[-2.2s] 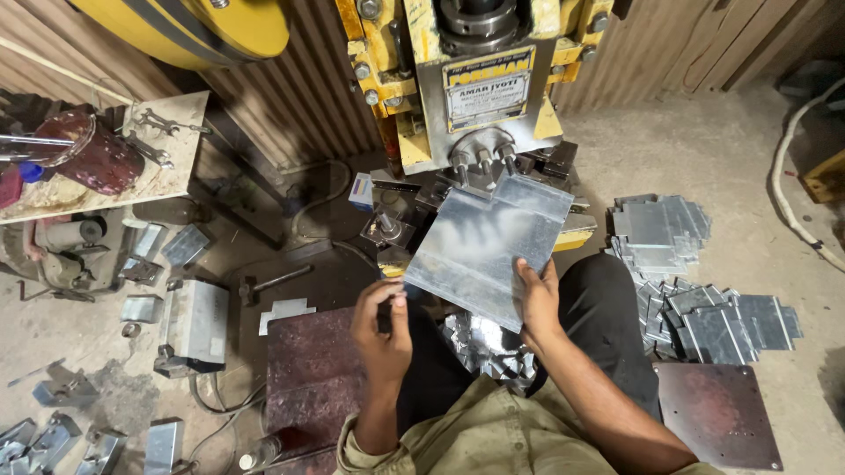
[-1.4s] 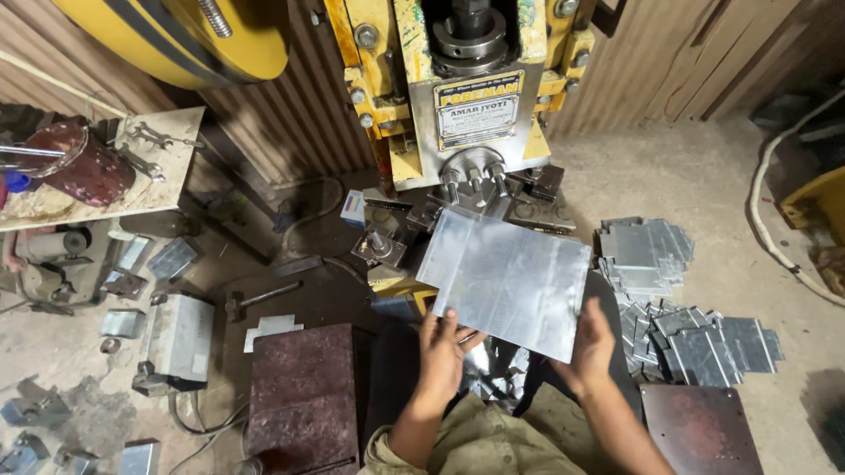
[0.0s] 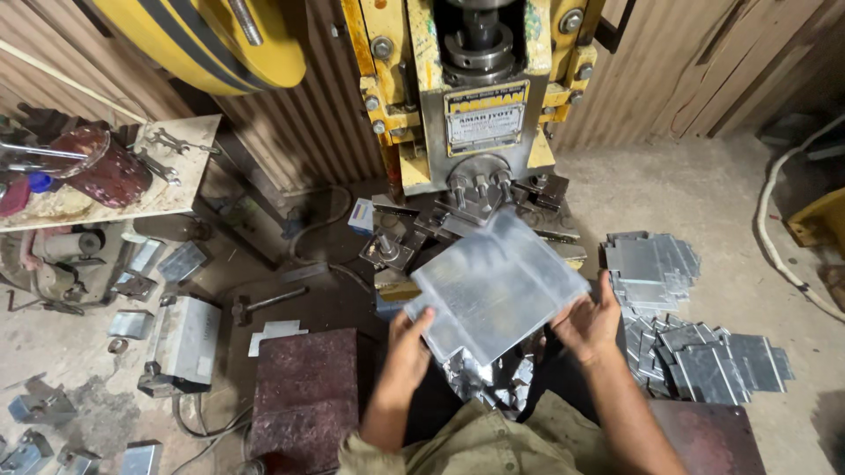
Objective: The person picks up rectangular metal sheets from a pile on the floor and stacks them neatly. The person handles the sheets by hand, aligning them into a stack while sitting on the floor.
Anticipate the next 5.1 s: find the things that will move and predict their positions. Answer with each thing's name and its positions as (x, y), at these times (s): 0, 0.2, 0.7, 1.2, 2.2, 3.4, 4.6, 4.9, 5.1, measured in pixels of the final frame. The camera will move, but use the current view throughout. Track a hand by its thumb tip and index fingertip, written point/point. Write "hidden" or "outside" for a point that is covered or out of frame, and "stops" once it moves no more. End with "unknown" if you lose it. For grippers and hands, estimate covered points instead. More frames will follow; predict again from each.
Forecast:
notched metal sheet (grows into a stack): (496, 288) (486, 286) (488, 263) (489, 272) (513, 266) (543, 294) (731, 291) (733, 306) (730, 310)
left hand: (432, 312)/(431, 300) (450, 340)/(441, 313) (444, 300)/(444, 287) (410, 299)/(436, 289) (460, 286)/(458, 272) (361, 314)/(362, 313) (388, 282)/(385, 280) stops
right hand: (605, 274)/(555, 270) (531, 312)/(517, 297) (519, 279)/(518, 265) (521, 290)/(522, 277) (574, 274)/(557, 267) (610, 315)/(595, 310) (782, 346)/(767, 330) (783, 361)/(768, 350) (776, 365)/(761, 354)

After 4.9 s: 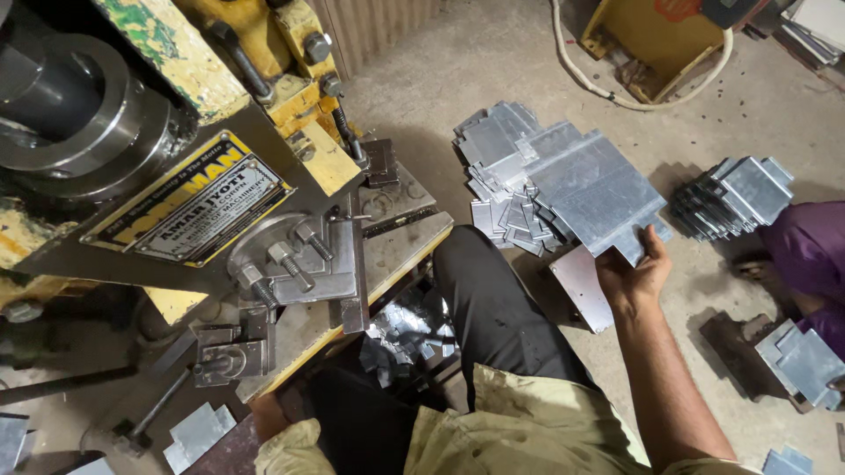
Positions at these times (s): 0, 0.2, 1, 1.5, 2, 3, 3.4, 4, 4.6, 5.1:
notched metal sheet (grows into a stack): (597, 191) (596, 196) (540, 259) (586, 245) (621, 190) outside outside outside outside (538, 60)
left hand: (271, 346)/(268, 344) (274, 347)/(271, 345) (402, 370)/(406, 363) (494, 203)/(488, 199) (552, 168)/(532, 169) outside outside outside (550, 61)/(542, 62) (466, 141)/(464, 144)
right hand: (653, 226)/(638, 221) (648, 231)/(634, 225) (565, 308)/(561, 292) (595, 290)/(603, 269) (628, 224)/(625, 220) outside outside outside outside unknown

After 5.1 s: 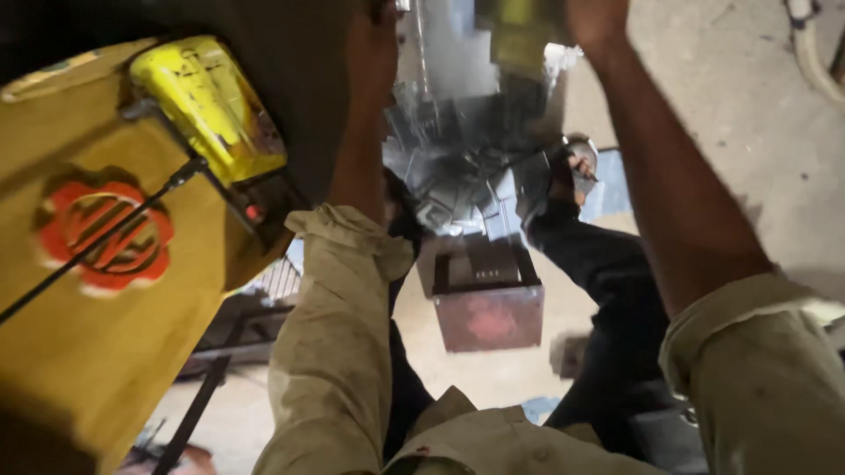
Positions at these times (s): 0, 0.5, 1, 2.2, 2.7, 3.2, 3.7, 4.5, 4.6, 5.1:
notched metal sheet (grows into a stack): (651, 5) (522, 2) (535, 127) (301, 19) (302, 28) (299, 46) (306, 45) (300, 37) (310, 45) (305, 44)
notched metal sheet: hidden hidden hidden (460, 38) (432, 72) (346, 56) hidden hidden hidden hidden
notched metal sheet: hidden hidden hidden hidden hidden (450, 113) (450, 113) (450, 146) (427, 146) (329, 91)
left hand: (395, 22)/(394, 16) outside (434, 113)/(417, 102) (317, 53)/(296, 23) (319, 57)/(278, 34) (302, 60)/(279, 37) (304, 47)/(262, 13) (279, 27)/(262, 7) (275, 31)/(257, 10) (276, 31)/(255, 11)

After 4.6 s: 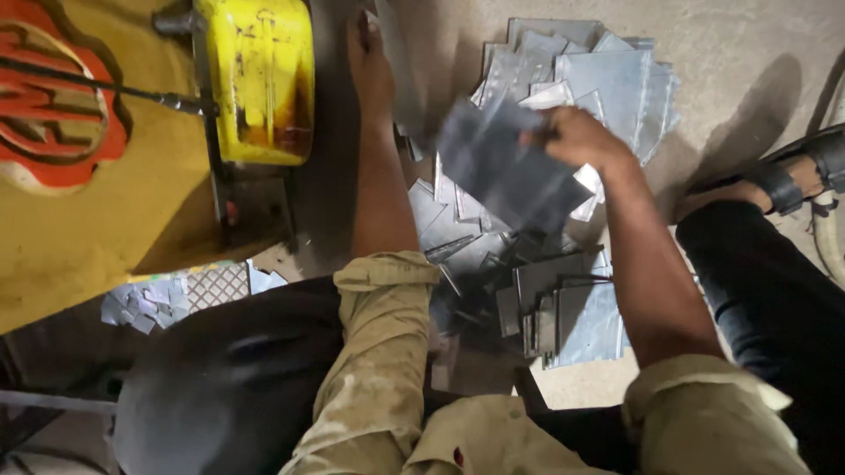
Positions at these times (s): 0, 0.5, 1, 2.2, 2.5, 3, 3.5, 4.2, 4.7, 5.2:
notched metal sheet (grows into a stack): (396, 59) (395, 52) (401, 69) (412, 60) (421, 41) (420, 39) (424, 49) (408, 54) (414, 44) (417, 48)
notched metal sheet: (508, 165) (428, 63) hidden hidden hidden hidden hidden hidden hidden hidden
notched metal sheet: hidden (536, 154) (536, 154) (501, 136) (471, 68) hidden hidden hidden hidden hidden
notched metal sheet: hidden hidden hidden hidden (519, 174) (519, 174) (504, 189) (471, 54) hidden hidden
left hand: (374, 25)/(364, 6) (376, 23)/(364, 2) (395, 47)/(365, 7) (422, 36)/(415, 11) (426, 29)/outside (424, 51)/(408, 1) (434, 45)/outside (407, 52)/(387, 15) (433, 47)/(399, 3) (422, 56)/(399, 7)
right hand: (524, 136)/(536, 112) (448, 50)/(465, 33) (523, 143)/(545, 101) (542, 118)/(545, 107) (502, 54)/(514, 49) (513, 108)/(522, 96) (505, 208)/(518, 144) (523, 39)/(522, 41) (498, 69)/(498, 68) (520, 174)/(540, 104)

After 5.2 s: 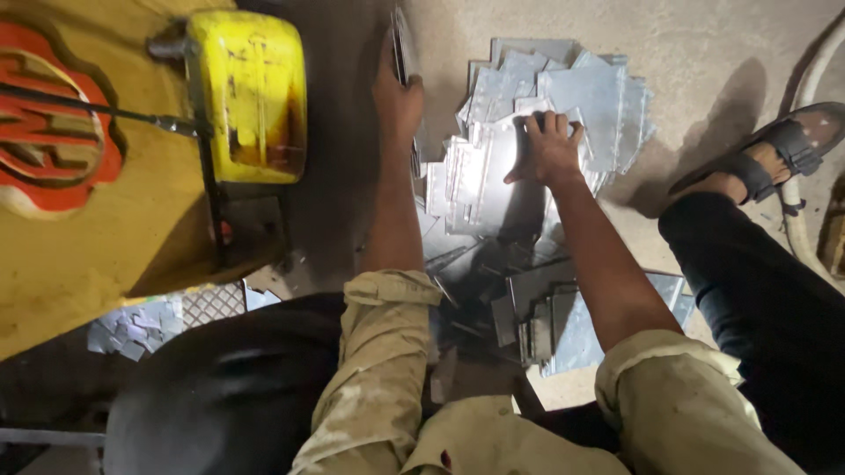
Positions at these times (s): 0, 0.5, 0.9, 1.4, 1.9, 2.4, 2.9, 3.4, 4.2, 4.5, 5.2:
notched metal sheet: (515, 172) (552, 120) (476, 69) hidden hidden hidden hidden hidden hidden hidden hidden
notched metal sheet: hidden hidden hidden (508, 182) (508, 182) (520, 201) (444, 93) hidden hidden hidden hidden
notched metal sheet: hidden hidden hidden hidden hidden hidden (513, 182) (513, 182) (478, 78) hidden hidden
left hand: (410, 76)/(387, 31) (405, 81)/(387, 45) (406, 82)/(392, 45) (422, 62)/(387, 31) (406, 77)/(386, 35) (409, 73)/(387, 26) (411, 76)/(389, 39) (408, 79)/(384, 36) (412, 76)/(392, 40) (425, 62)/(386, 30) (414, 80)/(390, 37)
right hand: (508, 185)/(524, 119) (578, 109)/(594, 95) (506, 58)/(520, 44) (467, 83)/(465, 81) (509, 201)/(533, 137) (532, 182)/(540, 160) (459, 76)/(473, 61) (512, 182)/(539, 133) (509, 72)/(520, 59) (461, 89)/(457, 88) (499, 169)/(519, 122)

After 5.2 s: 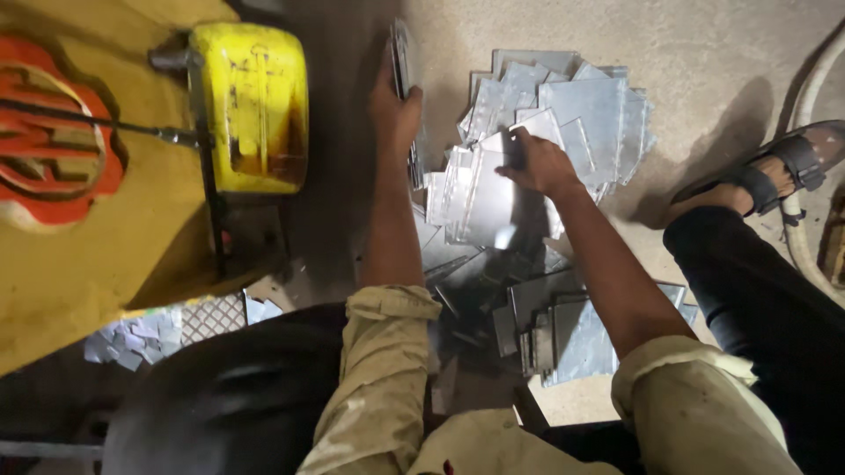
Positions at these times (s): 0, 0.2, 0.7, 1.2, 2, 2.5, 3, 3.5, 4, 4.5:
notched metal sheet: (502, 195) (502, 195) (502, 195) (491, 206) (509, 192) (458, 103) hidden hidden hidden hidden
notched metal sheet: hidden hidden hidden hidden hidden hidden (482, 201) (479, 218) (483, 119) hidden
left hand: (414, 89)/(390, 46) (414, 86)/(390, 51) (415, 92)/(393, 63) (411, 84)/(396, 55) (419, 86)/(397, 49) (421, 75)/(393, 47) (415, 83)/(385, 43) (412, 79)/(385, 42) (414, 84)/(397, 52) (423, 69)/(392, 44)
right hand: (498, 177)/(519, 131) (490, 210)/(506, 149) (488, 215)/(504, 152) (488, 213)/(517, 153) (569, 184)/(567, 181) (471, 162)/(486, 143) (498, 193)/(523, 153) (511, 216)/(514, 183) (525, 153)/(521, 145) (438, 181)/(448, 130)

